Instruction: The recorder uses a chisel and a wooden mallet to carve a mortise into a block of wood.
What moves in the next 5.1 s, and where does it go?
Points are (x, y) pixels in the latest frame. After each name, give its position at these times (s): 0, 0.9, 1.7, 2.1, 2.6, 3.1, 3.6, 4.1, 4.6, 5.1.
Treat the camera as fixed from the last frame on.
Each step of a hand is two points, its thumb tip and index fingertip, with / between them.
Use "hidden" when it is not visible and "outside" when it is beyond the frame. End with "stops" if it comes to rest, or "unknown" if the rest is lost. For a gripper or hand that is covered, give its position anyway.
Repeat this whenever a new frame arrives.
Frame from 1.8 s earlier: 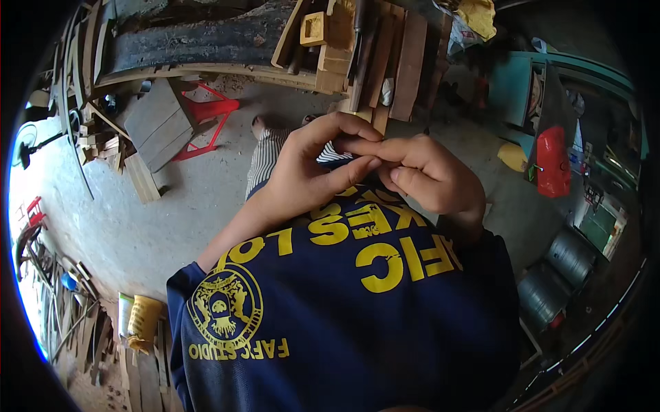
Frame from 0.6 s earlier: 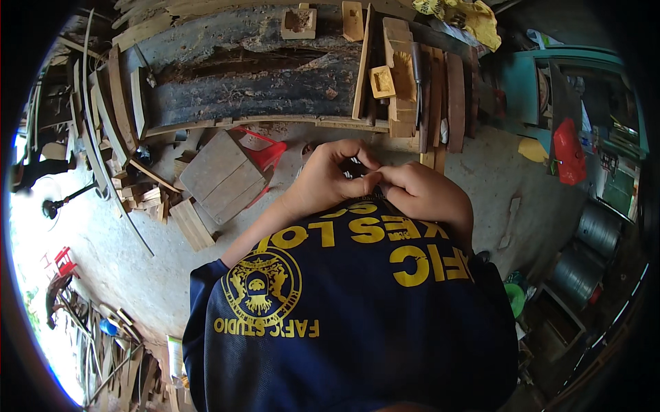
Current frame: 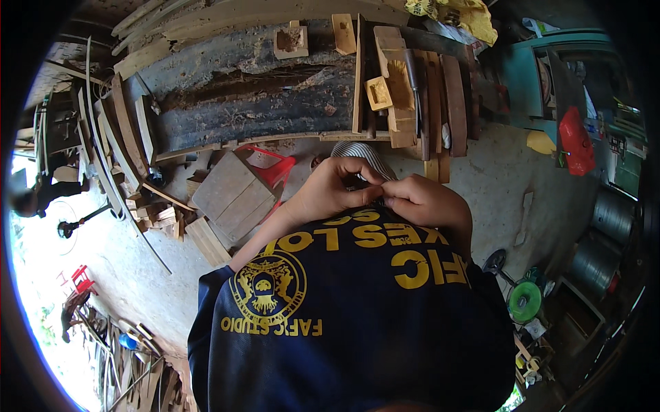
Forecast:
chisel with dark wooden handle: (415, 91) (415, 99) (451, 173) (441, 179) (432, 173) (435, 170) (419, 156) (405, 147) (399, 218) (380, 243)
square wooden block with carved hollow: (291, 41) (291, 41) (291, 45) (293, 46) (313, 50) (327, 82) (287, 107) (271, 112) stops
left hand: (378, 192)/(378, 188) (315, 150)/(300, 134) (301, 61)/(300, 47) (298, 67)/(292, 46) (302, 47)/(321, 63) (324, 87)/(335, 90) (292, 127)/(296, 108) (276, 131)/(276, 112) (272, 125)/(265, 119) (267, 123)/(258, 118)
right hand: (390, 205)/(374, 202) (405, 83)/(419, 71) (455, 155)/(461, 153) (439, 168)/(446, 168) (427, 161)/(433, 158) (426, 162)/(433, 158) (406, 151)/(414, 139) (392, 147)/(397, 140) (393, 213)/(402, 205) (375, 240)/(381, 235)

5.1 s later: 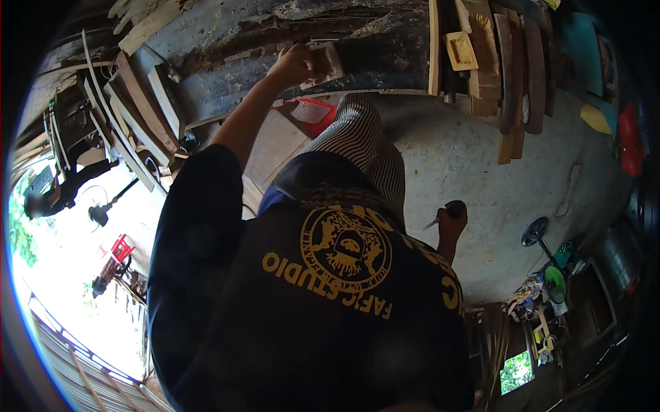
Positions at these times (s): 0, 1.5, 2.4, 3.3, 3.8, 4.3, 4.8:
chisel with dark wooden handle: (444, 214) (365, 109) (348, 105) (347, 105) (362, 87) stops
left hand: (321, 76)/(308, 70) (315, 88)/(304, 42) (316, 89)/(308, 44) (353, 108)/(356, 94) (360, 97)/(356, 92) (357, 100)/(355, 91) (355, 99)/(355, 90)
right hand: (441, 212)/(448, 207) (416, 123)/(420, 119) (380, 114)/(403, 122) (330, 118)/(357, 105) (508, 114)/(525, 113) (510, 115)/(520, 105) (508, 98)/(516, 101)

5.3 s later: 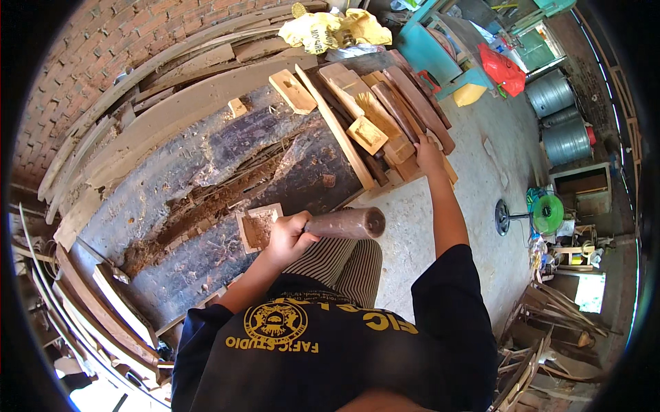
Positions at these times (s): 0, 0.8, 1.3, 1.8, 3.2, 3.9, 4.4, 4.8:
chisel with dark wooden handle: (315, 225) (332, 225) (346, 235) (355, 258) (347, 254) (352, 254) (343, 259) (325, 262)
long wooden club mallet: (397, 111) (401, 114) (427, 171) (429, 254) (410, 250) (407, 256) (401, 259) (396, 243)
left hand: (322, 240)/(310, 230) (331, 233)/(320, 228) (339, 233)/(333, 228) (345, 258)/(347, 235) (352, 271)/(345, 249) (367, 263)/(363, 249) (356, 264)/(352, 252) (343, 262)/(334, 253)
right hand: (413, 143)/(419, 137) (426, 149)/(429, 133) (450, 200)/(440, 188) (460, 301)/(443, 268) (441, 278)/(431, 241) (442, 288)/(442, 236) (444, 295)/(436, 248) (421, 284)/(424, 249)

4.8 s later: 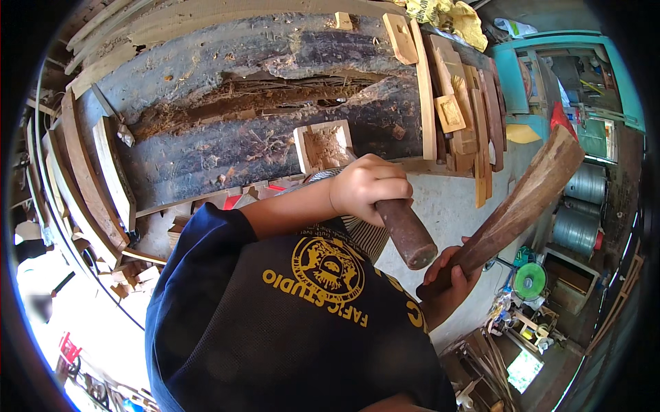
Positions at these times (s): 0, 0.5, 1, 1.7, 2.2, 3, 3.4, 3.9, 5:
chisel with dark wooden handle: (388, 204) (415, 178) (418, 159) (422, 156) (417, 147) (415, 183) (409, 179) (408, 171) (397, 197)
long wooden club mallet: (510, 214) (542, 252) (551, 239) (514, 195) (491, 178) (520, 236) (518, 239) (531, 167) (530, 275)
left hand: (404, 213)/(404, 200) (430, 184)/(428, 171) (437, 166)/(431, 148) (434, 158)/(431, 142) (426, 155)/(427, 138) (420, 192)/(426, 179) (413, 194)/(422, 182) (415, 185)/(421, 169) (399, 210)/(411, 195)
right hand: (460, 268)/(470, 238) (476, 294)/(493, 256) (490, 299)/(504, 267) (466, 260)/(479, 248) (462, 264)/(478, 245) (483, 289)/(488, 272) (487, 289)/(482, 263) (501, 215)/(491, 171) (495, 288)/(502, 264)

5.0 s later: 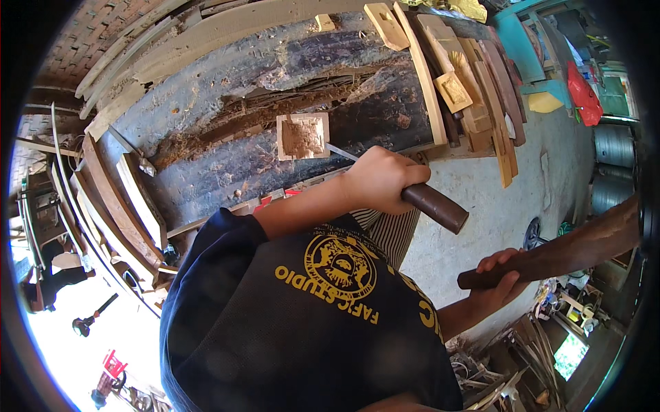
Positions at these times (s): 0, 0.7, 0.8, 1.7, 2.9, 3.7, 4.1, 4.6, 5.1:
chisel with dark wooden handle: (403, 188) (369, 191) (365, 191) (357, 189) (382, 169) (403, 155) (409, 170) (410, 181) (363, 93)
long wooden club mallet: (557, 257) (442, 175) (412, 171) (397, 174) (462, 182) (436, 161) (432, 166) (432, 169) (477, 218)
left hand: (408, 201)/(417, 184) (384, 199)/(388, 184) (381, 203)/(386, 187) (369, 208)/(382, 186) (412, 173)/(403, 161) (426, 172)/(422, 152) (418, 183)/(424, 155) (417, 194)/(427, 169) (392, 113)/(381, 94)
right hand: (518, 276)/(527, 247) (441, 270)/(429, 235) (428, 269)/(418, 232) (403, 281)/(406, 243) (417, 238)/(434, 211) (396, 231)/(425, 210) (392, 234)/(418, 216) (388, 242)/(409, 228) (407, 260)/(432, 244)

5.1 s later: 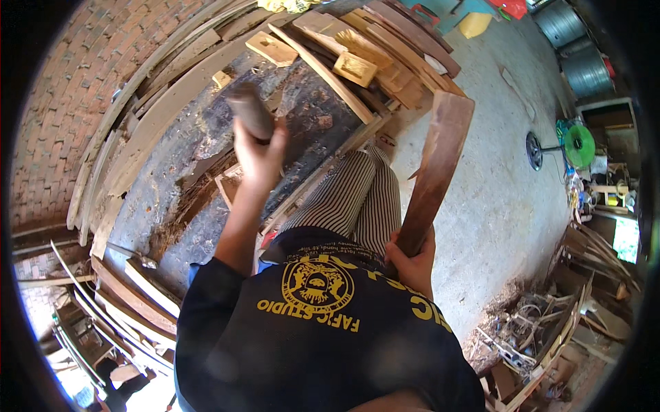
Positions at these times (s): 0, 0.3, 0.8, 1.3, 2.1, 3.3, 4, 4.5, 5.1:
chisel with dark wooden handle: (258, 126) (331, 162) (337, 152) (341, 147) (333, 193) (316, 161) (313, 157) (308, 154) (308, 151)
long wooden club mallet: (436, 170) (404, 167) (387, 174) (388, 172) (434, 172) (419, 171) (412, 173) (405, 170) (413, 163)
left hand: (292, 126)/(272, 117) (369, 179)/(346, 148) (369, 167)/(357, 144) (364, 168)/(350, 139) (351, 188)/(345, 173) (331, 161)/(321, 143) (333, 154)/(320, 140) (330, 150)/(317, 136) (327, 146)/(316, 134)
right hand: (385, 245)/(405, 218) (376, 242)/(397, 218) (382, 249)/(389, 218) (389, 263)/(377, 231) (410, 234)/(411, 221) (399, 230)/(403, 216) (392, 232)/(401, 217) (388, 233)/(397, 216) (396, 234)/(408, 210)

